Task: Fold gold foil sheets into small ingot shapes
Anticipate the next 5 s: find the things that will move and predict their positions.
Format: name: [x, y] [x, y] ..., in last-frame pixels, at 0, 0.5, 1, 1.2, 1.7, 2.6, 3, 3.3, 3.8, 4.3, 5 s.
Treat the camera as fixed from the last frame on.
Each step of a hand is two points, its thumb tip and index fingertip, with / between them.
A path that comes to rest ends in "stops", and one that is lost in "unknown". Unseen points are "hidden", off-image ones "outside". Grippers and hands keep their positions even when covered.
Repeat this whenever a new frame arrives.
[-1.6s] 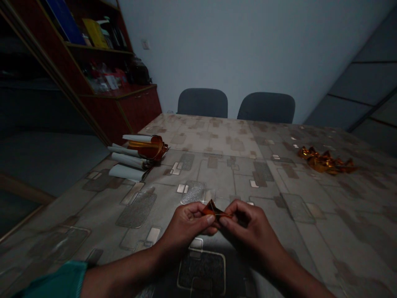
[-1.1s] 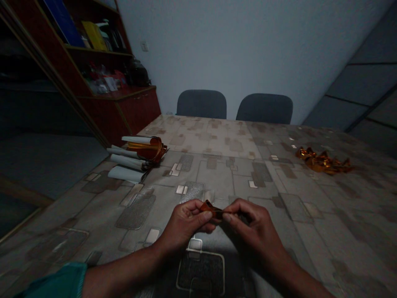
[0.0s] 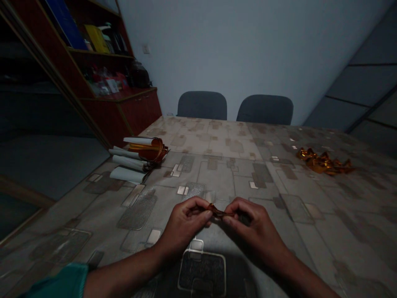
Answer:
folded gold foil ingot: [216, 213] [217, 218] [216, 207] [215, 208] [212, 221] [219, 209] [217, 214] [220, 221] [224, 234] [222, 234] [219, 222]
left hand: [214, 214]/[212, 210] [214, 213]/[212, 218] [217, 211]/[213, 213] [216, 210]/[212, 211] [221, 227]/[213, 216] [217, 212]/[211, 213] [214, 213]/[213, 210] [218, 222]/[213, 222] [219, 232]/[212, 229] [218, 236]/[214, 233] [220, 222]/[226, 221]
right hand: [224, 217]/[226, 224] [224, 217]/[226, 225] [227, 211]/[228, 215] [226, 215]/[226, 220] [223, 225]/[216, 234] [223, 219]/[224, 222] [233, 202]/[222, 215] [224, 217]/[219, 231] [226, 225]/[228, 239] [228, 228]/[220, 237] [224, 216]/[224, 230]

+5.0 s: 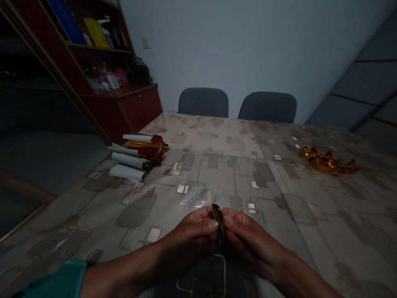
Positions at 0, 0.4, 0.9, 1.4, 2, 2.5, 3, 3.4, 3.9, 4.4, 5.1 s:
left hand: [221, 222]/[226, 221] [219, 219]/[222, 224] [221, 222]/[224, 227] [222, 224]/[224, 230] [223, 225]/[229, 233] [223, 225]/[227, 234] [222, 225]/[226, 232] [223, 223]/[225, 229] [221, 224]/[224, 226] [222, 222]/[226, 225] [211, 208]/[214, 206]
right hand: [225, 216]/[224, 231] [222, 216]/[222, 229] [221, 219]/[217, 230] [221, 222]/[220, 229] [221, 220]/[220, 230] [221, 221]/[218, 230] [221, 220]/[220, 232] [220, 220]/[215, 228] [220, 222]/[219, 227] [219, 223]/[215, 224] [220, 223]/[216, 220]

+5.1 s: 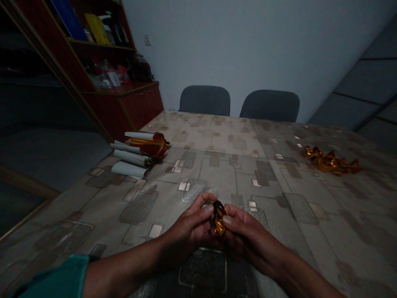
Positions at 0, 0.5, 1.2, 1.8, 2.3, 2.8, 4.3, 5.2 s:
left hand: [213, 205]/[216, 203] [214, 202]/[217, 210] [219, 211]/[224, 211] [222, 214]/[231, 222] [221, 218]/[223, 219] [221, 216]/[225, 223] [224, 218]/[217, 220] [219, 217]/[228, 218]
right hand: [222, 220]/[217, 218] [226, 208]/[221, 228] [224, 214]/[219, 218] [223, 215]/[218, 219] [223, 216]/[221, 223] [222, 217]/[219, 223] [221, 217]/[223, 225] [225, 212]/[221, 217]

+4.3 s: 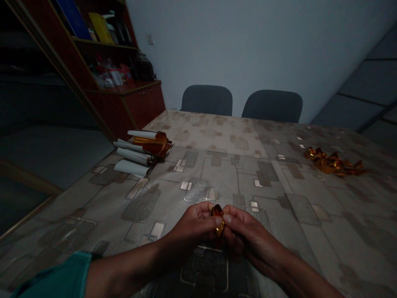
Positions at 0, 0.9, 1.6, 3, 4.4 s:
left hand: [226, 218]/[219, 219] [221, 216]/[230, 217] [225, 217]/[218, 219] [225, 218]/[230, 214] [221, 220]/[226, 209]
right hand: [223, 216]/[224, 224] [227, 212]/[222, 217] [225, 214]/[227, 225] [228, 212]/[234, 212] [229, 227]/[229, 210]

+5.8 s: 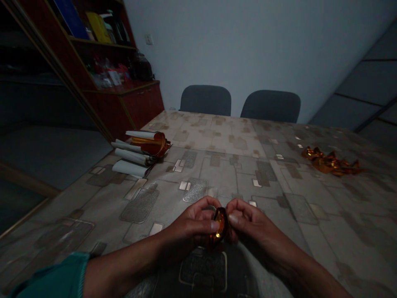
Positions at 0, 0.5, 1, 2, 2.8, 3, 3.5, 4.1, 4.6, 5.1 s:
left hand: [223, 227]/[220, 213] [223, 228]/[222, 216] [223, 224]/[224, 213] [223, 229]/[226, 217] [225, 228]/[225, 220] [222, 222]/[228, 213] [227, 230]/[222, 220] [220, 225]/[225, 210] [221, 223]/[222, 208] [222, 218]/[223, 204]
right hand: [228, 218]/[229, 222] [226, 220]/[229, 232] [226, 213]/[231, 228] [227, 220]/[230, 232] [226, 223]/[227, 233] [229, 220]/[224, 230] [224, 223]/[229, 234] [230, 222]/[227, 230] [230, 218]/[228, 222] [226, 218]/[228, 220]

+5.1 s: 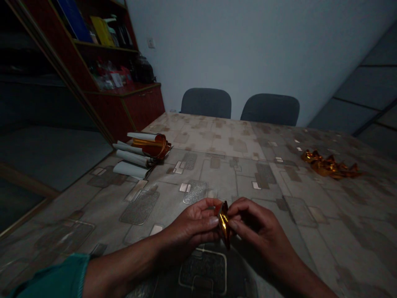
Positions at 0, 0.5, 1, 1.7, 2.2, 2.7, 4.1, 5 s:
left hand: [222, 219]/[223, 206] [222, 224]/[225, 212] [221, 226]/[230, 209] [220, 221]/[224, 206] [219, 221]/[222, 211] [221, 225]/[222, 209] [225, 225]/[225, 219] [224, 233]/[229, 235]
right hand: [226, 220]/[228, 222] [229, 225]/[232, 219] [227, 224]/[225, 208] [227, 227]/[228, 215] [229, 222]/[230, 222] [228, 224]/[223, 206] [221, 224]/[235, 222] [226, 233]/[223, 238]

